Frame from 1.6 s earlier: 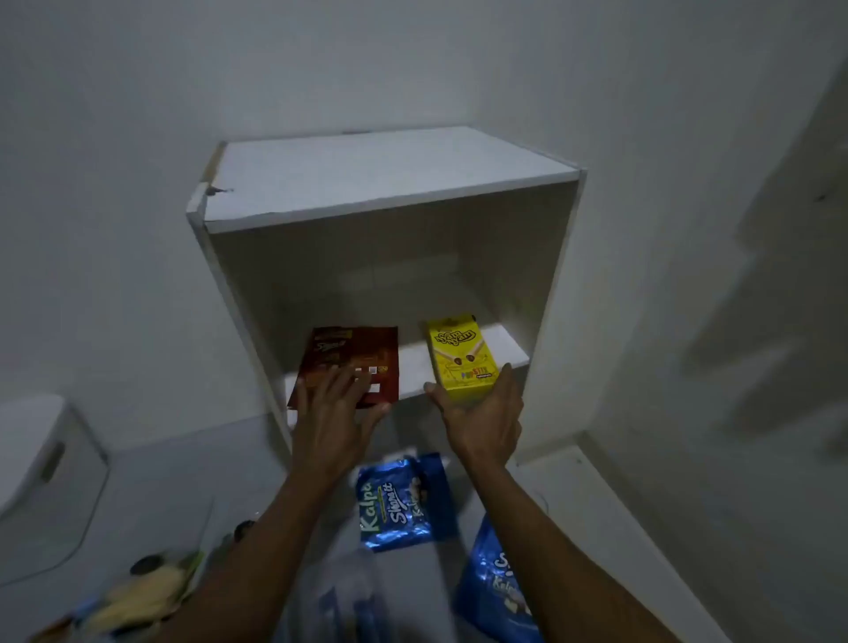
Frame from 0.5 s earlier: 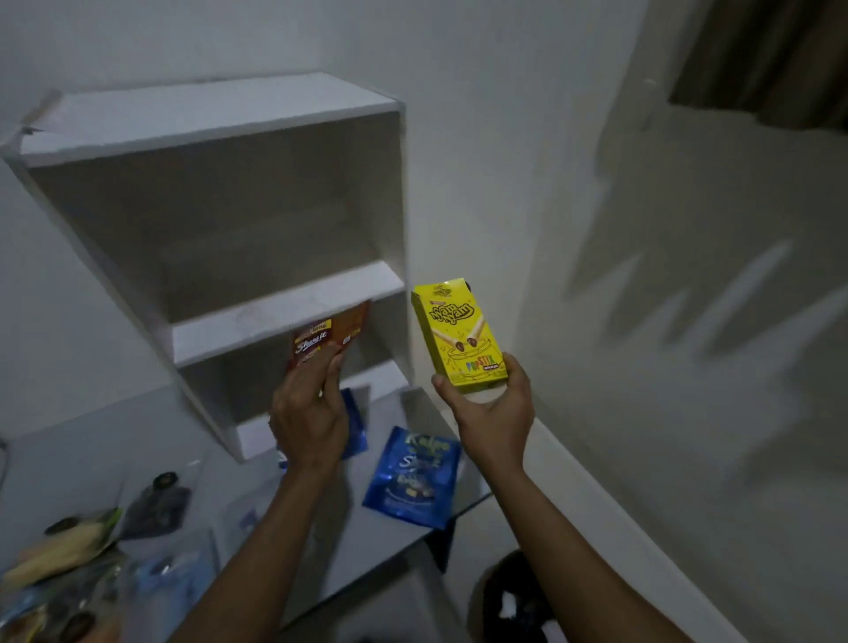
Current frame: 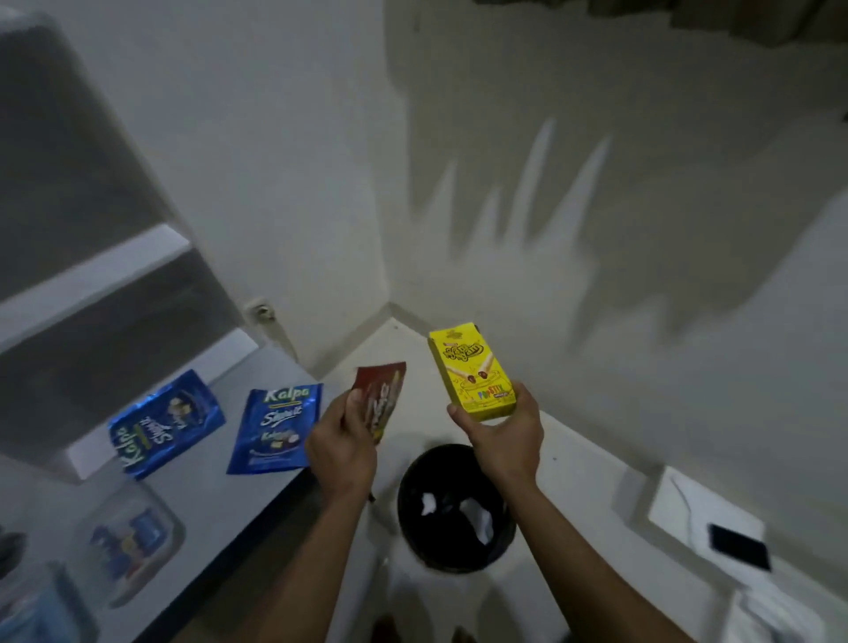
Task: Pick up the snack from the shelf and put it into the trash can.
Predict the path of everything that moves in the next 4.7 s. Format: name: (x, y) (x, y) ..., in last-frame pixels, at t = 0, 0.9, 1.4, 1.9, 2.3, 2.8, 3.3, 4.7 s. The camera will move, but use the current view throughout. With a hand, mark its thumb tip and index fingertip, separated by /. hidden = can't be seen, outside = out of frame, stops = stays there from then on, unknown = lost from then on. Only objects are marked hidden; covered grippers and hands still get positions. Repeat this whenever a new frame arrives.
red snack pouch: (378, 398) (440, 498) (465, 511) stops
yellow snack box: (472, 370) (484, 471) hidden hidden hidden hidden hidden hidden
blue Kalpa snack pouch: (166, 423) (166, 423) (166, 423) (166, 423) (166, 423) (180, 424) (200, 446) (330, 416)
blue Kalpa snack pouch: (276, 428) (276, 428) (276, 428) (276, 428) (276, 428) (293, 436) (303, 453) (413, 411)
left hand: (349, 391)/(355, 396) (434, 448)/(428, 461) (421, 439)/(412, 438) (271, 467)/(267, 464) (164, 482)/(152, 472) (144, 426)/(121, 424) (157, 424)/(116, 408) (235, 408)/(240, 412)
right hand: (450, 404)/(494, 387) (470, 481)/(521, 471) (478, 448)/(505, 445) (375, 430)/(387, 422) (279, 437)/(304, 422) (269, 404)/(308, 378) (263, 402)/(298, 365) (373, 384)/(379, 393)

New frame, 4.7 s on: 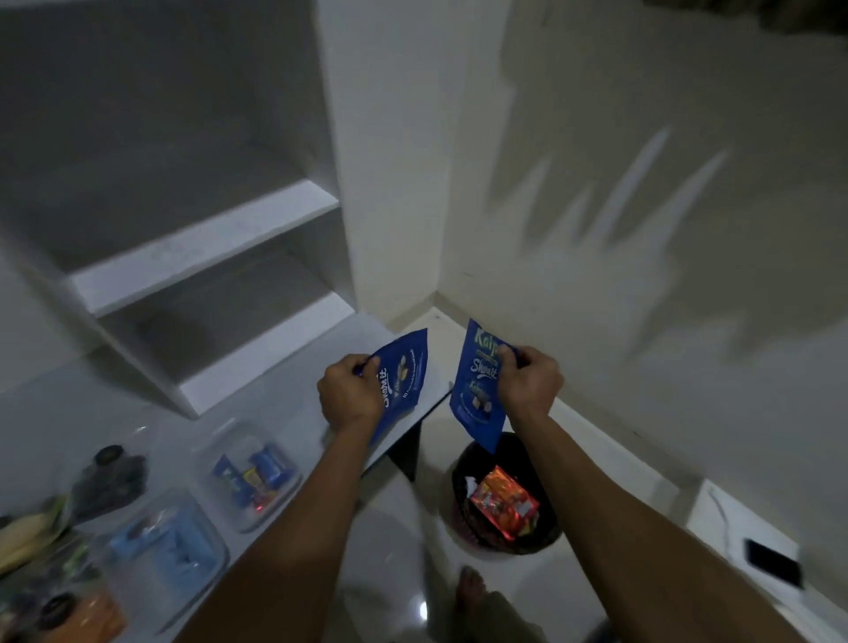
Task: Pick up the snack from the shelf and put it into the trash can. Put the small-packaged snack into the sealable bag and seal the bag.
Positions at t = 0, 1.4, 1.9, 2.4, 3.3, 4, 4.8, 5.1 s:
blue Kalpa snack pouch: (399, 382) (481, 496) (481, 496) (481, 496) hidden hidden hidden hidden
blue Kalpa snack pouch: (480, 384) (498, 496) (498, 496) (498, 496) hidden hidden hidden hidden
clear zip bag of orange snacks: (66, 615) (66, 615) (66, 615) (66, 615) (66, 615) (53, 624) outside outside
left hand: (371, 355)/(371, 360) (539, 414)/(519, 413) (526, 403)/(503, 400) (341, 546)/(313, 532) outside outside outside outside
right hand: (505, 344)/(504, 353) (583, 417)/(591, 420) (577, 400)/(581, 396) (421, 481)/(423, 458) outside (21, 563)/(19, 549) outside outside

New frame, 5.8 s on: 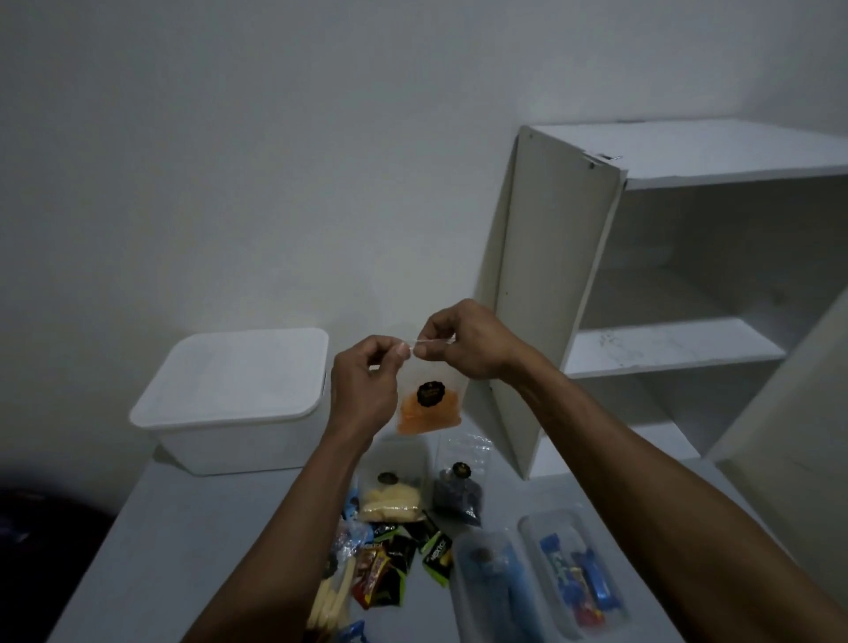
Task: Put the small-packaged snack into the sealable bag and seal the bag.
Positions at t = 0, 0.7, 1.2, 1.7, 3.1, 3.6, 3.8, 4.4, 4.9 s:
clear zip bag of orange snacks: (431, 392) (405, 395) (399, 392) (401, 394) (404, 388) (400, 399) (401, 397) (397, 399) (394, 408)
left hand: (400, 346)/(408, 352) (378, 348)/(383, 353) (379, 348)/(383, 352) (387, 354)/(385, 352) (371, 343)/(376, 344) (393, 341)/(385, 355) (386, 353)/(393, 370) (386, 365)/(397, 373) (382, 374)/(391, 392)
right hand: (413, 346)/(420, 350) (402, 350)/(407, 352) (401, 349)/(407, 351) (409, 353)/(415, 354) (421, 340)/(425, 347) (402, 354)/(412, 370) (399, 356)/(402, 370) (402, 369)/(402, 383) (401, 375)/(402, 390)

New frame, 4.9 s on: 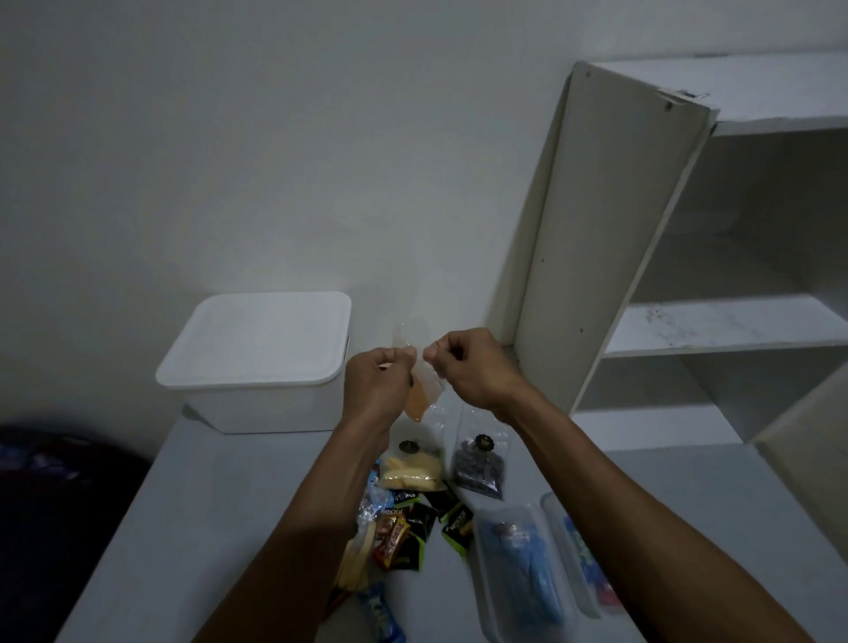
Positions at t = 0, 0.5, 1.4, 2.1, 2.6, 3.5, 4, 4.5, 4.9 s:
clear zip bag of orange snacks: (419, 382) (388, 396) (411, 336) (403, 332) stops
clear zip bag of thin yellow sticks: (359, 546) (359, 546) (359, 546) (359, 546) (359, 546) (349, 545) (328, 488) (325, 443) (366, 409)
left hand: (407, 346)/(416, 365) (366, 350)/(366, 352) (390, 315)/(390, 312) (382, 314)/(381, 317) (388, 321)/(383, 328) (332, 523)/(324, 513) (293, 467)/(295, 462) (284, 391)/(288, 393) (331, 355)/(336, 358)
right hand: (427, 348)/(428, 363) (420, 366)/(425, 370) (435, 314)/(436, 319) (418, 309)/(424, 314) (419, 341)/(430, 343) (368, 516)/(377, 502) (342, 454)/(342, 464) (325, 392)/(334, 389) (343, 353)/(351, 356)

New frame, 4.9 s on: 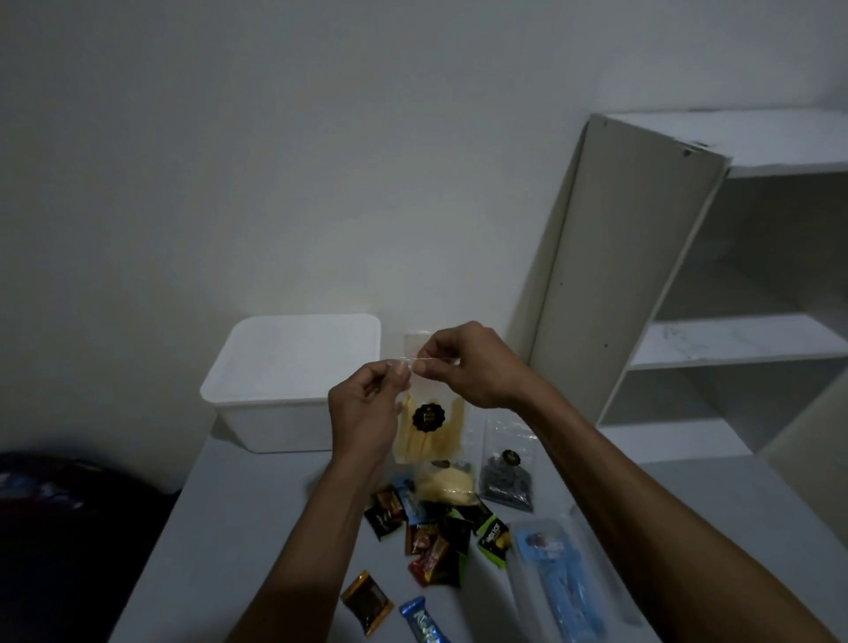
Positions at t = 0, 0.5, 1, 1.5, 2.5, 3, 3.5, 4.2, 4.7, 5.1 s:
clear zip bag of thin yellow sticks: (429, 415) (451, 396) (436, 394) (433, 391) (437, 388) (455, 394) (451, 388) (447, 391) (436, 381) (426, 397)
left hand: (403, 363)/(407, 366) (418, 347)/(424, 346) (411, 348)/(416, 350) (413, 348)/(416, 348) (407, 345)/(407, 342) (422, 345)/(430, 346) (429, 343)/(436, 359) (423, 352)/(436, 365) (425, 361)/(438, 379) (419, 370)/(429, 390)
right hand: (415, 362)/(420, 365) (425, 342)/(434, 353) (427, 345)/(432, 352) (437, 344)/(439, 351) (456, 335)/(460, 342) (449, 336)/(449, 350) (441, 346)/(444, 363) (437, 349)/(441, 367) (436, 357)/(444, 377) (439, 373)/(440, 386)

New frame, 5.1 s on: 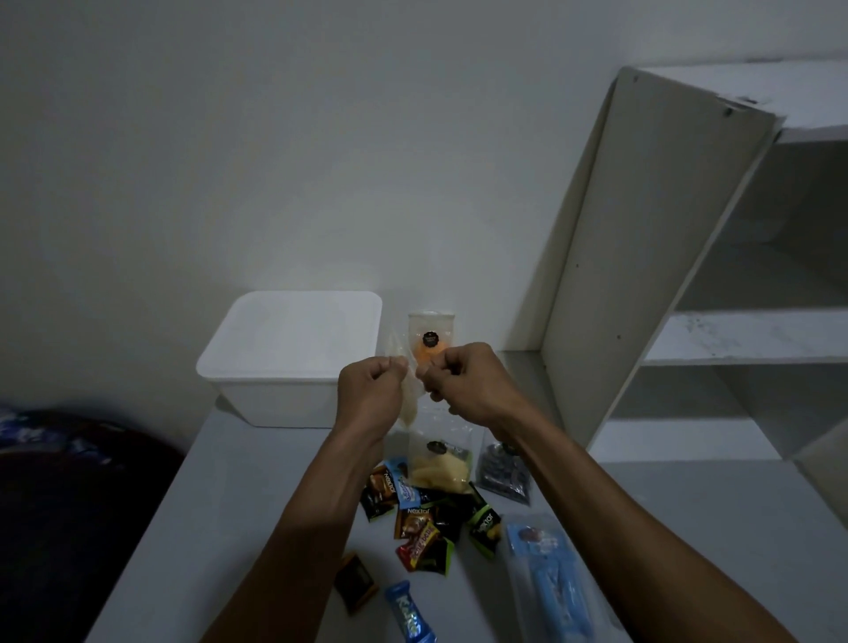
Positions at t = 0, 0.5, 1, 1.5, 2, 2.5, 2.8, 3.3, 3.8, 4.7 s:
clear zip bag of thin yellow sticks: (405, 388) (408, 387) (396, 406) (446, 435) (489, 352) (494, 340) stops
clear zip bag of thick yellow snacks: (439, 455) (439, 455) (439, 455) (439, 455) (439, 455) (439, 455) (439, 455) (439, 455) (439, 458) (386, 423)
left hand: (401, 359)/(411, 381) (378, 344)/(370, 333) (379, 359)/(384, 367) (421, 379)/(424, 382) (469, 317)/(470, 316) (476, 316)/(476, 317) (477, 311)/(477, 310) (460, 338)/(453, 344) (424, 411)/(415, 413) (351, 359)/(357, 364)
right hand: (421, 365)/(420, 378) (435, 364)/(436, 382) (406, 366)/(419, 379) (469, 395)/(473, 405) (515, 322)/(517, 327) (514, 317)/(517, 319) (515, 313)/(518, 312) (501, 362)/(503, 358) (463, 415)/(475, 401) (426, 367)/(434, 365)

